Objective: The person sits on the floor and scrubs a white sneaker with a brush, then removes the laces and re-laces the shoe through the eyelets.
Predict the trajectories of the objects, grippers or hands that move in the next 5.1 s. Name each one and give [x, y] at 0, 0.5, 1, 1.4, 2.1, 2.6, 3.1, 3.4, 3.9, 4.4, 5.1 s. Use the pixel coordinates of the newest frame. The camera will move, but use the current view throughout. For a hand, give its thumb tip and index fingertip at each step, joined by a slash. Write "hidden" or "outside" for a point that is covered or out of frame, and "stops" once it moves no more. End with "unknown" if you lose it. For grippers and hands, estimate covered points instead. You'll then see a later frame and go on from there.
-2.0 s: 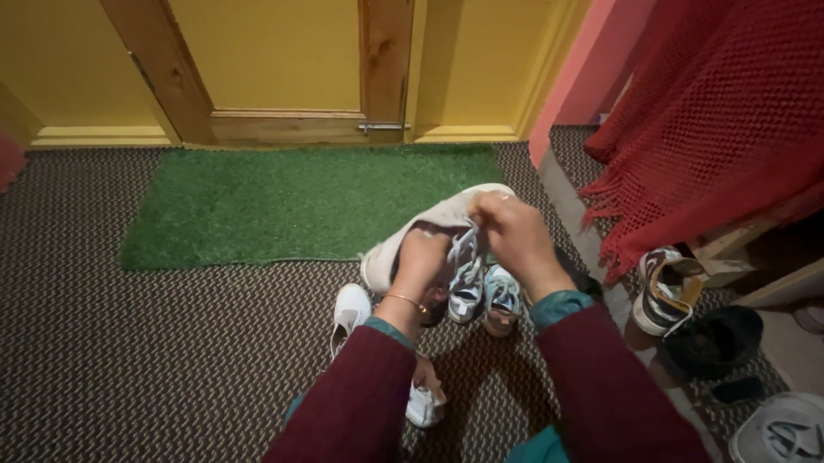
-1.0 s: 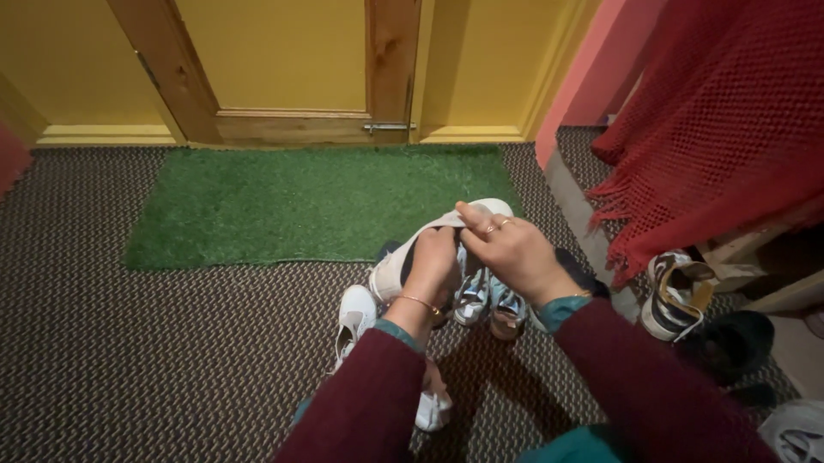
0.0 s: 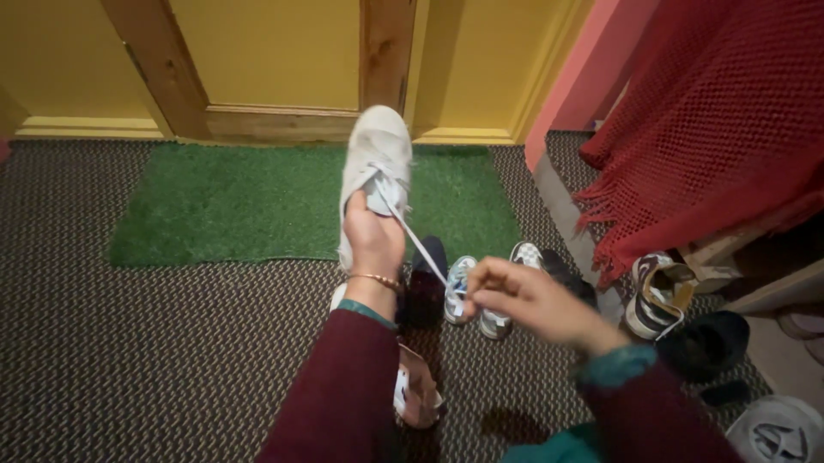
white canvas sneaker: [376, 184] [392, 169] [442, 192] [421, 197] [354, 175] [446, 191] [457, 209] [459, 207] [444, 201] [448, 201] [451, 212]
white shoelace: [409, 231] [414, 188] [464, 200] [448, 206] [408, 241] [466, 211] [476, 224] [474, 226] [472, 224] [470, 219] [479, 225]
left hand: [359, 186]/[371, 164] [388, 195]/[396, 173] [440, 215]/[457, 204] [426, 213]/[445, 207] [347, 182]/[357, 155] [434, 219]/[449, 197] [458, 228]/[475, 218] [459, 220]/[469, 215] [441, 216]/[448, 207] [451, 212]/[461, 204] [464, 220]/[465, 213]
right hand: [478, 297]/[472, 298] [489, 263]/[481, 258] [462, 213]/[463, 202] [453, 241]/[459, 227] [466, 305]/[461, 299] [485, 224]/[490, 215] [490, 231]/[496, 227] [492, 231]/[487, 238] [504, 232]/[497, 239] [481, 235]/[488, 216] [492, 232]/[500, 227]

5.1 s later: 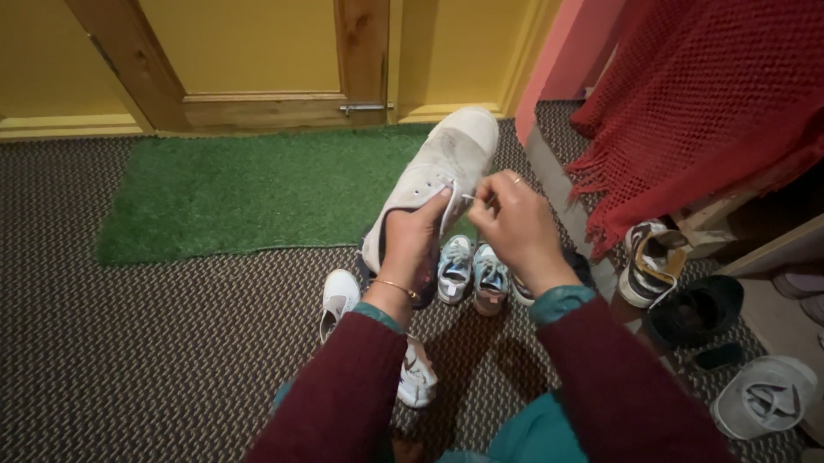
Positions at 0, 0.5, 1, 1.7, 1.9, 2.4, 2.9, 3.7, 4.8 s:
left hand: [444, 193]/[446, 186] [449, 190]/[451, 185] [460, 207]/[460, 199] [451, 206]/[452, 203] [444, 197]/[440, 185] [444, 199]/[440, 188] [457, 202]/[456, 192] [452, 201]/[450, 194] [431, 189]/[440, 180]
right hand: [473, 203]/[481, 199] [468, 196]/[465, 200] [457, 205]/[475, 196] [467, 204]/[481, 195] [462, 204]/[460, 194] [459, 209]/[457, 199] [478, 204]/[473, 213] [468, 206]/[472, 200] [477, 189]/[468, 203]

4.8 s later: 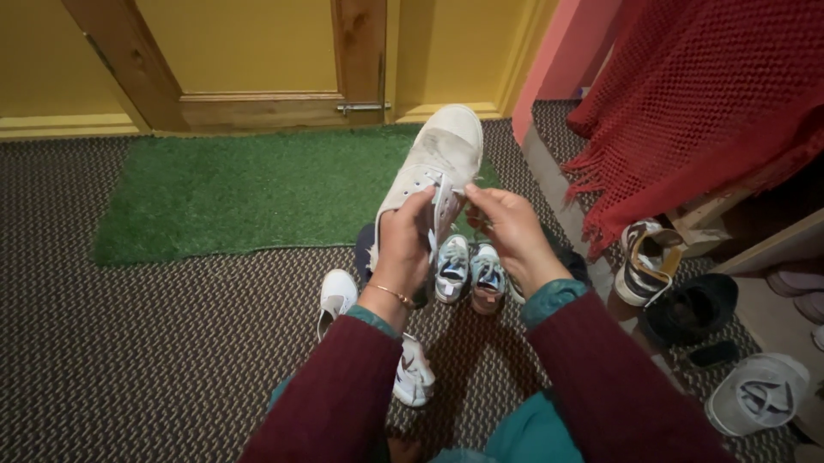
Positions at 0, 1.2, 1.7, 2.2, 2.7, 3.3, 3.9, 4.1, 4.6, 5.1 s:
white canvas sneaker: [429, 181] [433, 183] [423, 179] [429, 177] [424, 178] [432, 189] [398, 206] [380, 199] [340, 200] [368, 175]
white shoelace: [448, 194] [454, 195] [443, 183] [451, 182] [455, 179] [461, 199] [458, 211] [462, 212] [465, 209] [486, 179]
left hand: [428, 188]/[437, 179] [434, 196]/[447, 186] [415, 188]/[445, 182] [428, 192]/[458, 202] [438, 193]/[468, 207] [442, 195]/[446, 231] [426, 200]/[419, 217] [400, 195]/[395, 217] [366, 187]/[355, 207] [373, 184]/[383, 170]
right hand: [473, 188]/[465, 202] [471, 191]/[474, 181] [453, 207]/[451, 189] [453, 201]/[462, 198] [451, 205]/[456, 191] [472, 198]/[477, 192] [490, 205]/[483, 216] [528, 201]/[533, 221] [565, 199]/[568, 218] [643, 162]/[632, 186]

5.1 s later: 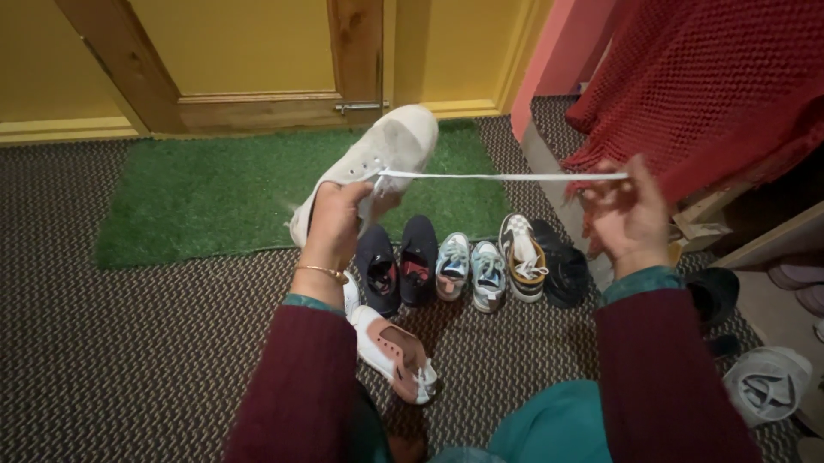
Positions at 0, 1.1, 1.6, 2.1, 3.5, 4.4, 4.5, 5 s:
white canvas sneaker: [364, 174] [432, 183] [434, 183] [429, 173] [420, 159] [425, 161] [422, 164] [415, 162]
white shoelace: [483, 176] [452, 190] [448, 194] [445, 208] [438, 175] [443, 183] [439, 185] [440, 197]
left hand: [370, 183]/[380, 169] [436, 194]/[448, 188] [442, 203]/[454, 195] [446, 200]/[453, 192] [415, 187]/[432, 182] [429, 193]/[437, 177] [431, 193]/[431, 173] [418, 182]/[419, 163]
right hand: [639, 156]/[629, 180] [449, 200]/[457, 198] [451, 207]/[460, 202] [453, 210]/[450, 202] [437, 206]/[445, 184] [460, 194]/[455, 199] [459, 202]/[454, 206] [465, 223]/[454, 228]

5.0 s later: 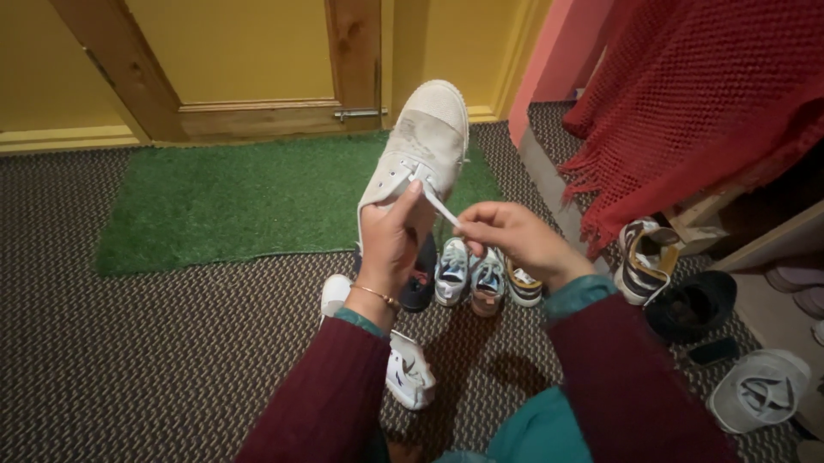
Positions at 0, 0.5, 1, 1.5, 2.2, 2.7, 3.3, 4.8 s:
white canvas sneaker: [412, 168] [416, 174] [410, 172] [389, 191] [436, 190] [384, 157] [375, 151] [382, 208]
white shoelace: [438, 203] [433, 194] [429, 187] [454, 188] [495, 170] [466, 173] [464, 176] [511, 188]
left hand: [415, 189]/[416, 170] [423, 190]/[420, 174] [426, 192]/[424, 184] [424, 196]/[418, 192] [438, 197]/[439, 190] [377, 167]/[379, 153] [366, 161]/[371, 146] [404, 206]/[413, 204]
right hand: [463, 229]/[452, 233] [447, 217]/[451, 219] [433, 226]/[446, 208] [505, 178]/[512, 167] [585, 121]/[591, 113] [563, 178]/[571, 173] [556, 187]/[564, 186] [669, 125]/[672, 117]

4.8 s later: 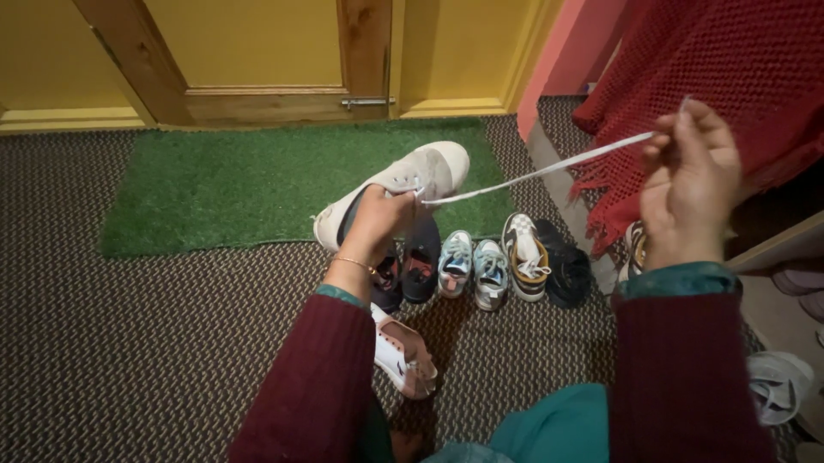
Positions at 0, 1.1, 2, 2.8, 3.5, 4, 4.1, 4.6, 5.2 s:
white canvas sneaker: [390, 195] [431, 212] [436, 209] [449, 205] [448, 214] [399, 178] [372, 169] [401, 143] [441, 156]
white shoelace: [521, 179] [465, 220] [462, 220] [451, 221] [455, 222] [403, 206] [384, 226] [407, 157] [440, 172]
left hand: [412, 195]/[421, 193] [452, 208]/[468, 212] [450, 203]/[465, 210] [445, 197]/[458, 202] [452, 198]/[475, 205] [379, 164]/[402, 152] [350, 157]/[373, 140] [372, 171]/[392, 146] [405, 171]/[433, 159]
right hand: [686, 119]/[690, 111] [474, 195]/[467, 186] [468, 198]/[464, 189] [465, 213]/[453, 198] [470, 216]/[459, 194] [425, 259]/[418, 256] [423, 298]/[420, 302] [481, 194]/[472, 190] [459, 198]/[449, 174]

